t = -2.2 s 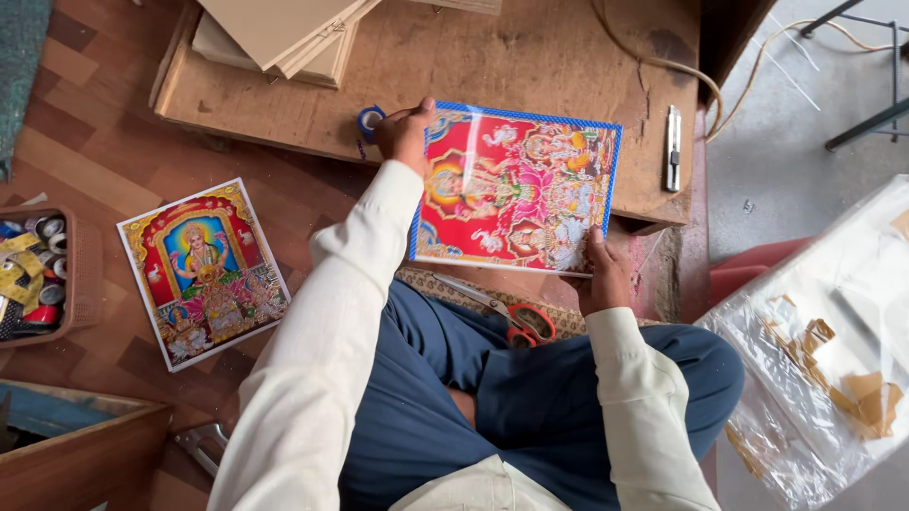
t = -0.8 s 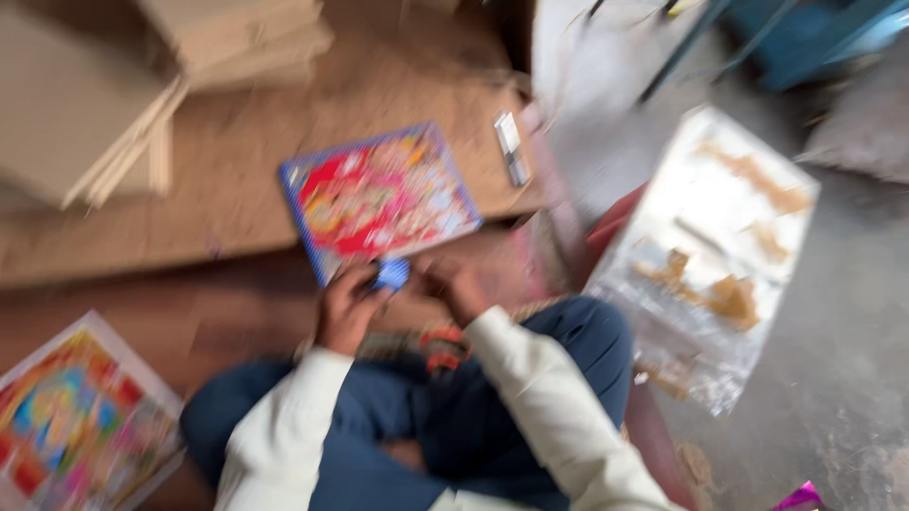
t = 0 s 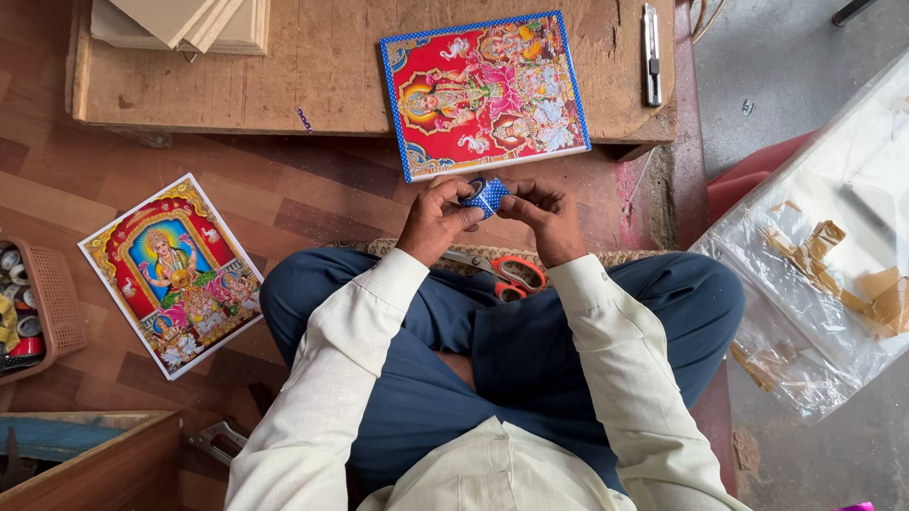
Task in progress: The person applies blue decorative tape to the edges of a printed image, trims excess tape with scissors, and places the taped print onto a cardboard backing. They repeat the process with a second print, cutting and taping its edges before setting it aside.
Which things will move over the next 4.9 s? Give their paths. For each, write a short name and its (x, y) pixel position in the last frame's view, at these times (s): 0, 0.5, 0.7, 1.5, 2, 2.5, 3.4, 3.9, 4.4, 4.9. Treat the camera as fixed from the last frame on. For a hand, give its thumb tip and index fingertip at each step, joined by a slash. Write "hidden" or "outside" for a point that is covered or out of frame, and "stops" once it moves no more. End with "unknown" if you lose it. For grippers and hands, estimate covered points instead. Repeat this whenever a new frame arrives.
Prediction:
roll of blue dotted tape: (484, 197) (477, 202) (432, 210) (388, 195) (392, 195) (396, 197) (394, 189) stops
left hand: (480, 212)/(475, 197) (495, 218)/(476, 219) (464, 216)/(437, 214) (409, 181)/(400, 179) (409, 178)/(401, 178) (416, 184)/(404, 178) (409, 173)/(403, 174) stops
right hand: (509, 199)/(504, 192) (496, 196)/(497, 200) (547, 165)/(549, 173) (592, 148)/(590, 156) (592, 146)/(590, 154) (594, 143)/(597, 144) (592, 142)/(588, 142) stops

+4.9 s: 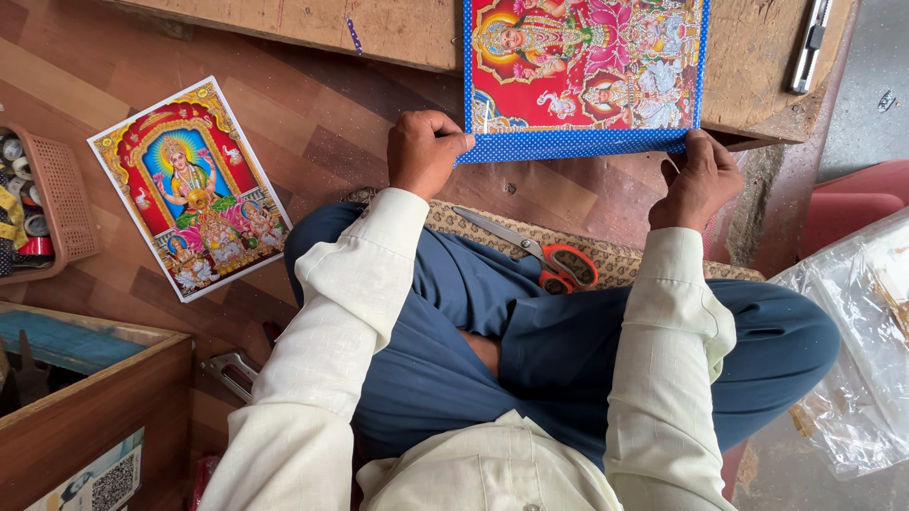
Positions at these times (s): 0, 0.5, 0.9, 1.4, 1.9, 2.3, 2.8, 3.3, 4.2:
roll of blue dotted tape: (453, 152) (440, 165) (451, 169) (469, 164) (472, 162) (467, 167) (467, 166) (467, 166) (380, 5)
orange-handled scissors: (541, 253) (541, 253) (541, 253) (528, 254) (533, 253) (543, 270) (494, 246) (495, 239) (538, 269)
left hand: (471, 139)/(462, 142) (467, 143)/(461, 141) (479, 146)/(475, 149) (486, 141)/(488, 145) (495, 142)/(497, 136) (487, 140)/(486, 145) (484, 140)/(484, 141) (483, 142)/(480, 149) (419, 11)/outside
right hand: (700, 132)/(692, 132) (698, 128)/(692, 132) (594, 125)/(619, 128) (531, 270)/(542, 256) (551, 288)/(556, 264) (542, 288)/(540, 282) (482, 258)/(477, 237) (480, 258)/(484, 231) (600, 101)/(588, 97)

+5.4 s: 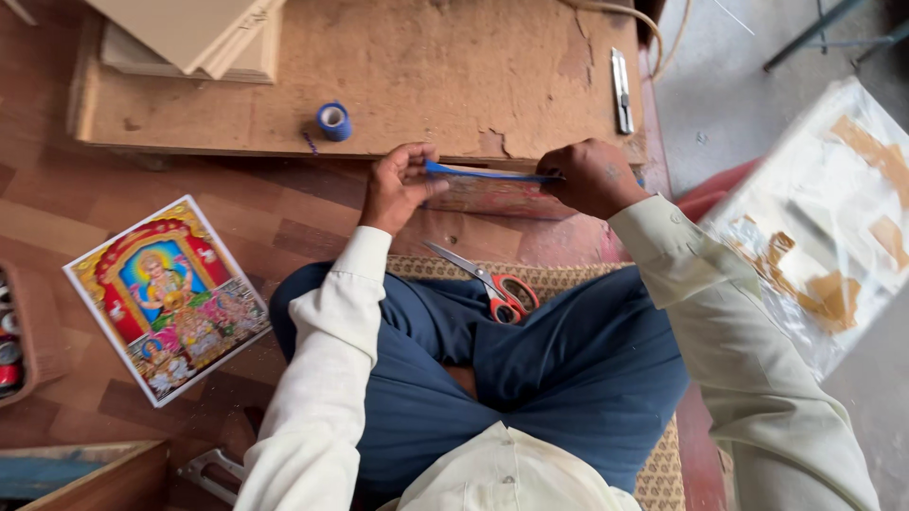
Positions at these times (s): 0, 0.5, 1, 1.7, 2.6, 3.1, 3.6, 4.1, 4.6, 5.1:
red deity picture with blue taped border: (494, 192) (528, 192) (524, 186) (527, 183) (534, 180) (531, 183) (523, 187) (522, 182) (525, 184) (499, 153)
left hand: (444, 185)/(430, 146) (449, 170)/(447, 160) (447, 155)/(447, 163) (453, 150)/(447, 166) (515, 185)/(519, 169) (510, 172)/(521, 160) (475, 170)/(477, 165) (462, 161)/(438, 143) (450, 153)/(443, 146) (377, 111)/(381, 112)
right hand: (546, 188)/(544, 171) (621, 191)/(619, 180) (627, 172)/(624, 176) (577, 166)/(601, 132) (533, 158)/(545, 160) (548, 175)/(541, 158) (576, 189)/(576, 174) (606, 166)/(621, 157) (621, 157)/(632, 142) (639, 147)/(619, 155)

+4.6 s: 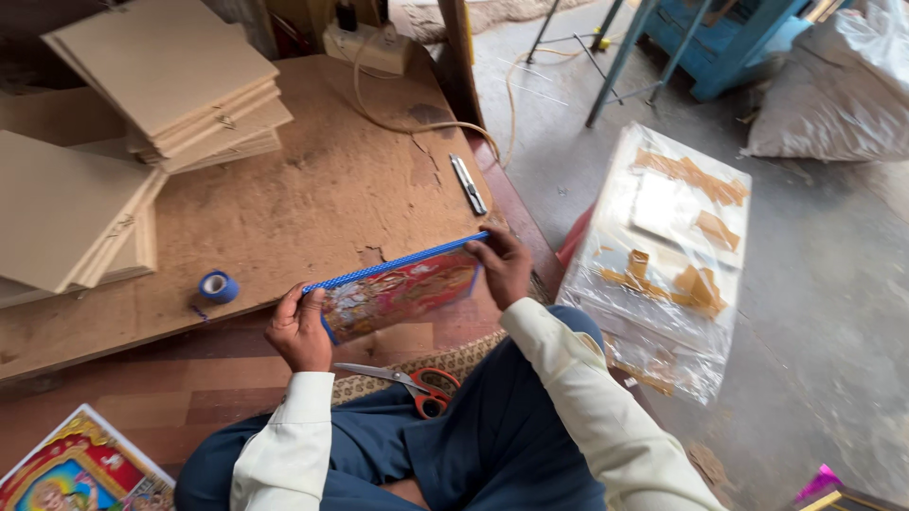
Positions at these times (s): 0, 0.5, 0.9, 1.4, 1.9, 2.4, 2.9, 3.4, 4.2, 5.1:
red deity picture with blue taped border: (401, 288) (368, 271) (410, 241) (387, 157) (404, 164) (421, 176) (431, 122) (399, 131) stops
silver and black utility knife: (467, 185) (467, 185) (467, 185) (467, 185) (467, 185) (467, 185) (467, 185) (467, 185) (481, 172) (395, 332)
left hand: (318, 287)/(312, 282) (239, 274)/(245, 274) (345, 298)/(351, 286) (360, 202)/(360, 195) (384, 209)/(385, 201) (379, 215)/(381, 209) (402, 146)/(398, 143) (373, 162)/(373, 158) (332, 300)/(317, 285) (39, 247)/(46, 268)
right hand: (470, 241)/(476, 226) (483, 228)/(473, 238) (466, 227)/(459, 214) (480, 203)/(478, 204) (479, 203)/(474, 206) (491, 203)/(486, 206) (490, 199)/(483, 203) (489, 203)/(485, 204) (491, 190)/(499, 191) (399, 314)/(400, 308)

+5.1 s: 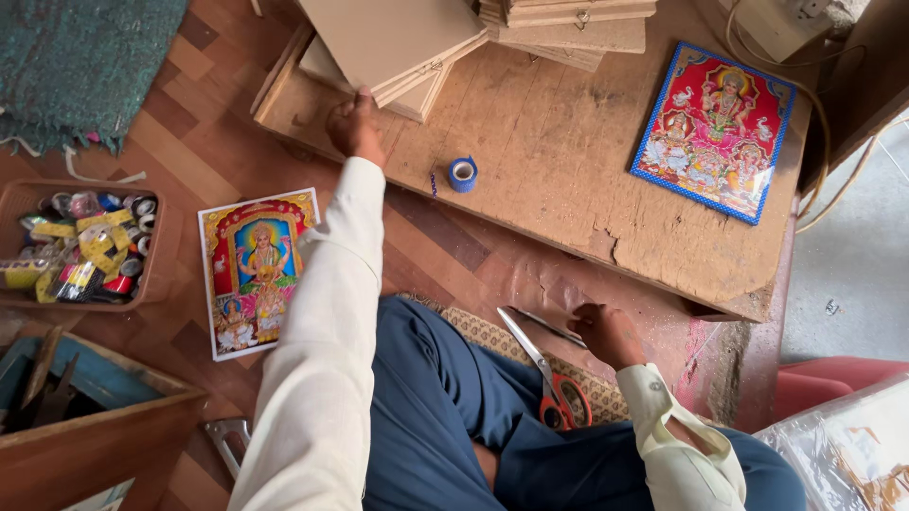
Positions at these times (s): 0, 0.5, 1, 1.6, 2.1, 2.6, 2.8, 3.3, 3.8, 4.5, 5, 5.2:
red deity picture with blue taped border: (714, 132) (714, 132) (714, 132) (714, 132) (714, 132) (714, 132) (714, 132) (714, 132) (708, 135) (743, 196) (705, 162) (706, 134)
silver and black utility knife: (548, 326) (548, 348) stops
plain brown backing board: (391, 31) (375, 26) (490, 184) (583, 254) (552, 225) (548, 225) (544, 223) (542, 228) (539, 220) stops
left hand: (362, 69)/(354, 89) (351, 61)/(348, 63) (377, 151)/(381, 143) (568, 289)/(559, 237) (489, 302)/(478, 248) (500, 307)/(471, 250) (496, 305)/(467, 247) (510, 286)/(485, 246) (502, 250)/(492, 227) (509, 258)/(503, 240) stops
right hand: (570, 321)/(573, 314) (570, 316)/(575, 301) (727, 292)/(717, 273) (673, 321)/(649, 306) (598, 296)/(585, 297) (596, 306)/(585, 303) (590, 304)/(578, 304) (627, 275)/(647, 259) (624, 186)/(616, 169) (718, 271)/(783, 262) (727, 237)/(772, 212) (722, 197)/(765, 184)

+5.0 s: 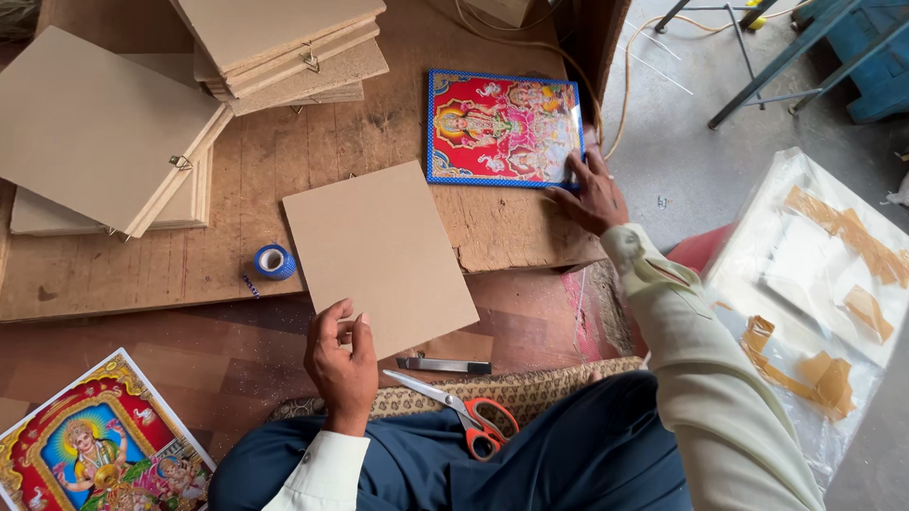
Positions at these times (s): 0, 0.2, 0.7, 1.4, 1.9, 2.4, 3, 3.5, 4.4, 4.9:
red deity picture with blue taped border: (506, 129) (494, 105) (497, 89) stops
plain brown backing board: (379, 261) (380, 258) (384, 261) (387, 262) (420, 249) stops
white-bordered goddess print: (97, 451) (97, 451) (97, 451) (97, 451) (97, 451) (97, 451) (134, 441) (122, 449) (100, 469) (129, 310)
left hand: (364, 317)/(350, 302) (365, 313)/(353, 300) (359, 314)/(320, 295) (364, 326)/(327, 308) (407, 344)/(359, 296) (360, 331)/(347, 346) outside outside outside (110, 409)/(113, 423)
right hand: (550, 191)/(572, 154) (529, 159)/(556, 132) (506, 208)/(524, 170) (470, 343)/(471, 319) (492, 332)/(498, 304) (507, 323)/(527, 288) (485, 348)/(491, 328) (475, 367)/(474, 343) (469, 376)/(471, 351) (463, 378)/(464, 353)

